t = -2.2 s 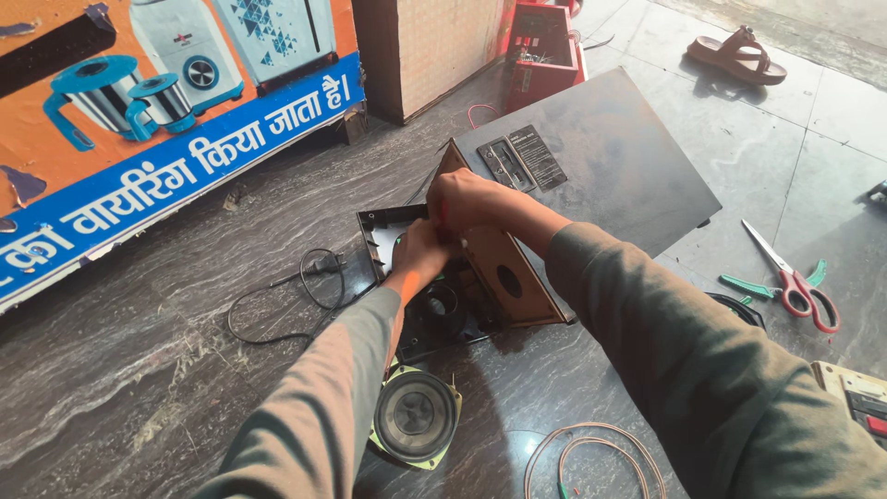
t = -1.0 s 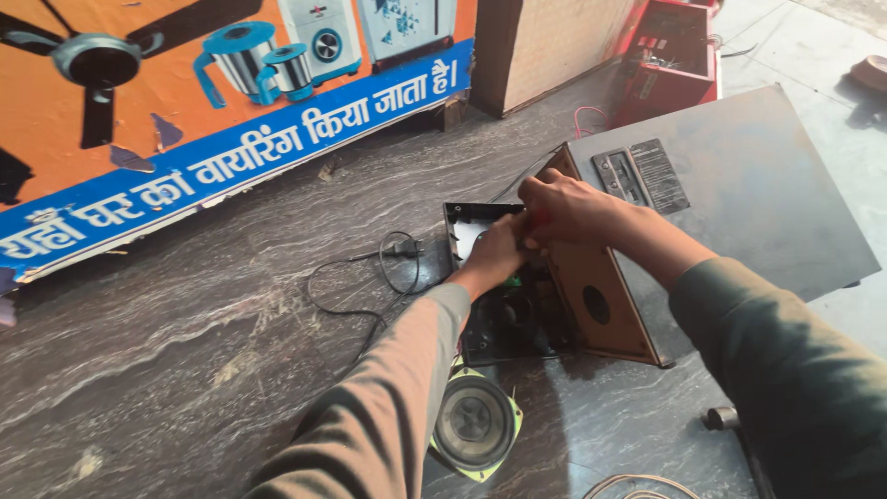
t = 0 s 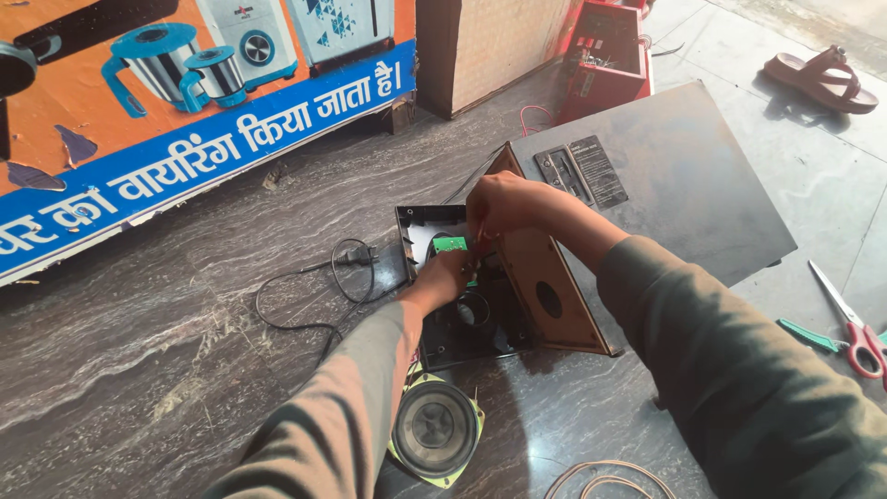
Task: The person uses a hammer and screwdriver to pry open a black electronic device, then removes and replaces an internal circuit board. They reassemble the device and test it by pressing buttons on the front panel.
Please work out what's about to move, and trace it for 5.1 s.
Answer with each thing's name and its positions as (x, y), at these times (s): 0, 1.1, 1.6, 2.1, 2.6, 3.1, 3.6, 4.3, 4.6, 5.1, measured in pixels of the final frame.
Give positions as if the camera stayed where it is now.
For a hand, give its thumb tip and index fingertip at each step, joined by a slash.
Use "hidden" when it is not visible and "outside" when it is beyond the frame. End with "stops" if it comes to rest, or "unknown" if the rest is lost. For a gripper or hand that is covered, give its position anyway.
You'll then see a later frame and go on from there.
red-handled screwdriver: (478, 241) (485, 209) (484, 217) (488, 216) (485, 214) (483, 213) (481, 216) (480, 210) (475, 213) (464, 212)
left hand: (475, 269)/(477, 262) (379, 277)/(382, 269) (430, 256)/(445, 226) (474, 263)/(477, 238) (460, 267)/(473, 237) (466, 265)/(471, 236) (464, 267)/(471, 238) (482, 220)/(491, 205) (484, 221)/(490, 204) (478, 217)/(479, 208)
right hand: (482, 233)/(477, 223) (492, 189)/(489, 186) (491, 199)/(488, 198) (497, 196)/(490, 200) (495, 195)/(487, 195) (493, 193)/(486, 191) (487, 196)/(490, 198) (488, 196)/(483, 191) (480, 188)/(476, 181) (467, 197)/(465, 183)

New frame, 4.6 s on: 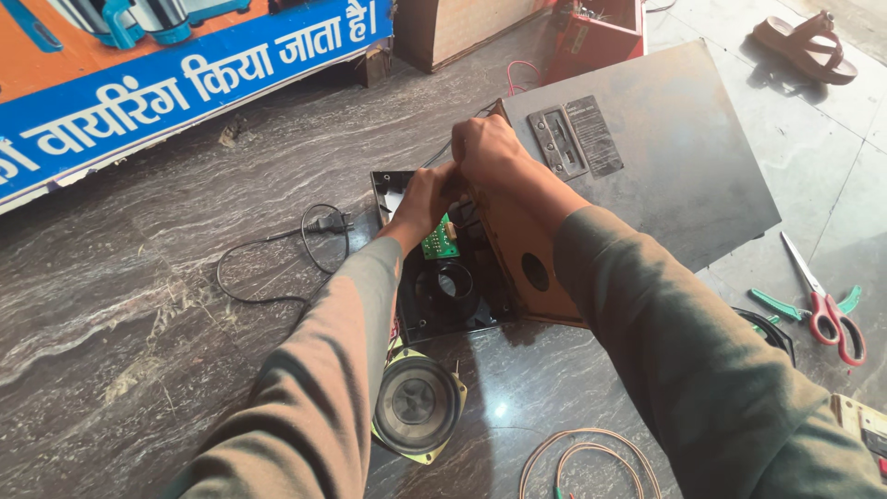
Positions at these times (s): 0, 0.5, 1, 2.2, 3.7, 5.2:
left hand: (465, 186)/(472, 169) (458, 182)/(459, 172) (472, 200)/(470, 173) (460, 186)/(470, 171) (463, 167)/(474, 159) (454, 196)/(461, 190)
right hand: (462, 151)/(457, 142) (448, 160)/(446, 145) (478, 185)/(472, 168) (469, 167)/(473, 164) (465, 182)/(458, 165) (470, 199)/(471, 178)

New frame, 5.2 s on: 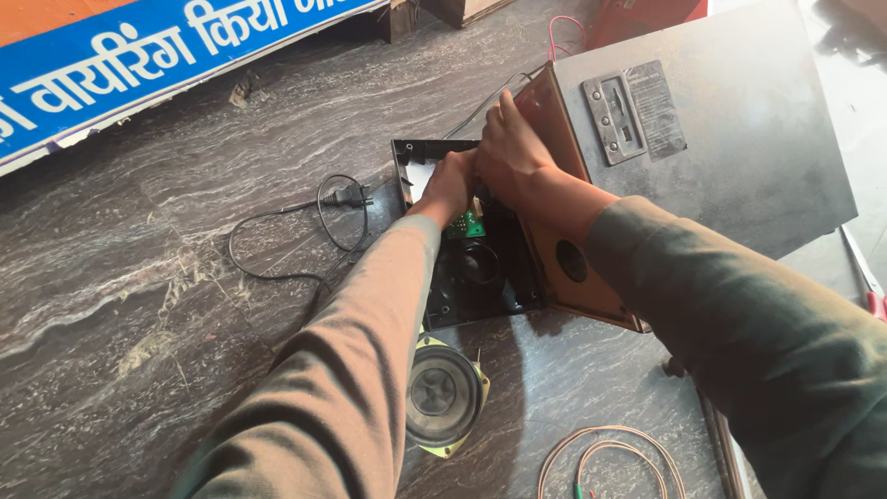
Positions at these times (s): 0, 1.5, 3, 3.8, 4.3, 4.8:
red-handled screwdriver: (499, 150) (495, 138) (507, 126) (508, 120) (523, 145) (543, 209)
left hand: (479, 168)/(487, 160) (472, 182)/(477, 174) (462, 192)/(468, 177) (453, 198)/(465, 182) (462, 189)/(463, 165) (458, 192)/(469, 181)
right hand: (496, 172)/(498, 148) (489, 170)/(486, 140) (487, 177)/(497, 164) (471, 176)/(479, 173) (492, 189)/(501, 177) (487, 221)/(486, 214)

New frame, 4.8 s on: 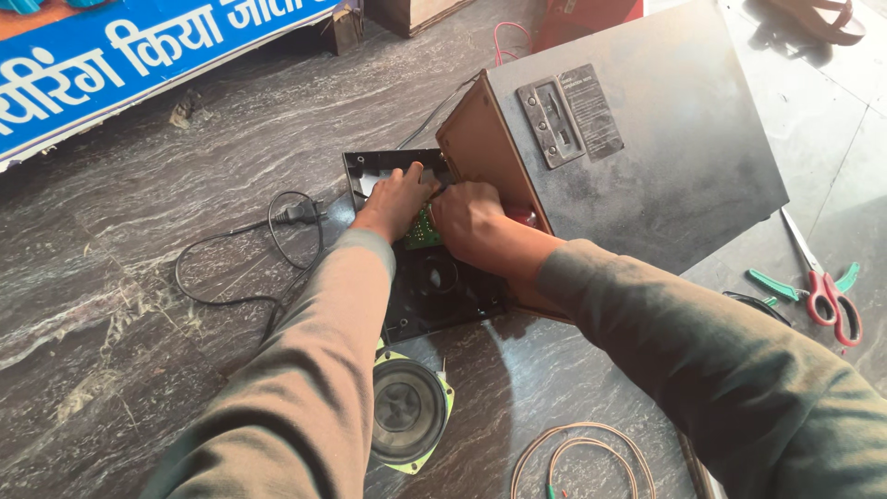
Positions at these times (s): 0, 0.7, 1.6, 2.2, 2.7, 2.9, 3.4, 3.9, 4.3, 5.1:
red-handled screwdriver: (499, 213) (485, 151) (497, 245) (556, 382) (565, 393) stops
small green and tan circuit board: (421, 226) (421, 226) (421, 226) (421, 226) (414, 216) (414, 212) (408, 197) (459, 205) (463, 213) (468, 222)
left hand: (422, 200)/(432, 188) (428, 197)/(436, 179) (396, 173)/(392, 164) (337, 225)/(338, 218) (372, 163)/(361, 187) (414, 204)/(375, 181) (401, 215)/(378, 207) (373, 179)/(361, 165) (415, 173)/(419, 160) (473, 172)/(466, 157)
right hand: (451, 227)/(450, 221) (462, 191)/(459, 183) (483, 232)/(500, 249) (547, 354)/(550, 339) (416, 235)/(451, 203) (421, 237)/(461, 199) (420, 212)/(440, 218) (497, 192)/(470, 203) (497, 202)/(470, 205) (489, 222)/(472, 222)

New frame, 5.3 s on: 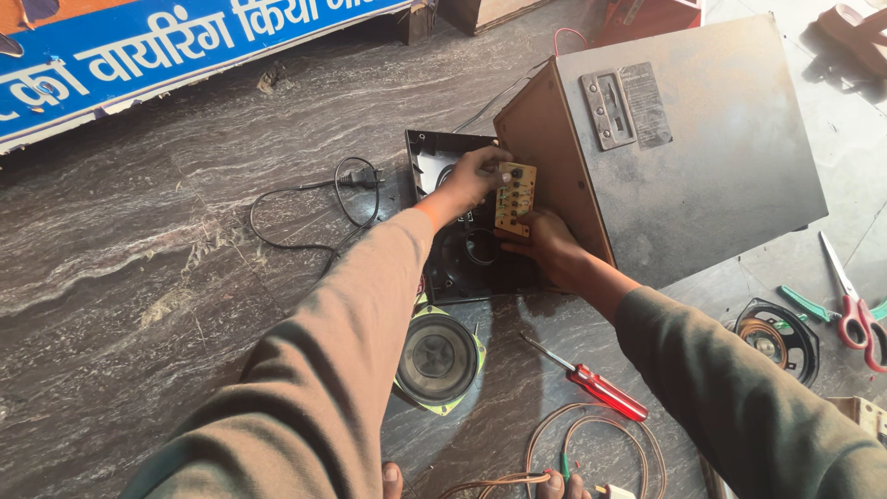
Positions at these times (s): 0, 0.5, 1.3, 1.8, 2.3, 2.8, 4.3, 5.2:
left hand: (513, 175)/(513, 158) (511, 181)/(509, 167) (507, 179)/(511, 167) (498, 172)/(508, 155) (494, 175)/(497, 153) (482, 175)/(485, 159) (432, 229)/(462, 207) (481, 203)/(482, 201)
right hand: (524, 216)/(509, 213) (521, 217)/(509, 211) (522, 216)/(509, 210) (513, 209)/(502, 207) (507, 209)/(500, 206) (503, 206)/(491, 209) (502, 223)/(493, 218) (513, 222)/(499, 223)

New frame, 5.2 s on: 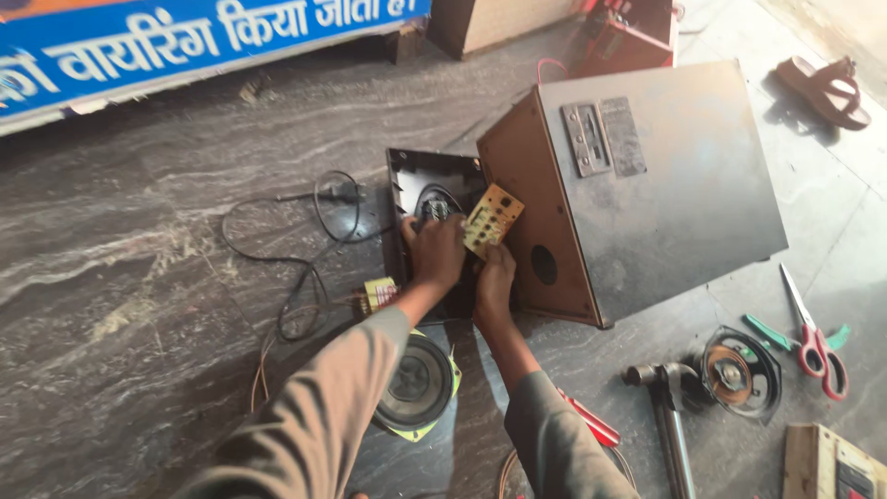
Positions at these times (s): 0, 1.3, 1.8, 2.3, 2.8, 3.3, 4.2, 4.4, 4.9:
left hand: (461, 223)/(463, 221) (475, 244)/(466, 236) (474, 243)/(462, 235) (473, 244)/(462, 236) (473, 243)/(462, 236) (476, 242)/(462, 231) (472, 234)/(471, 206) (475, 237)/(475, 210) (484, 249)/(479, 211)

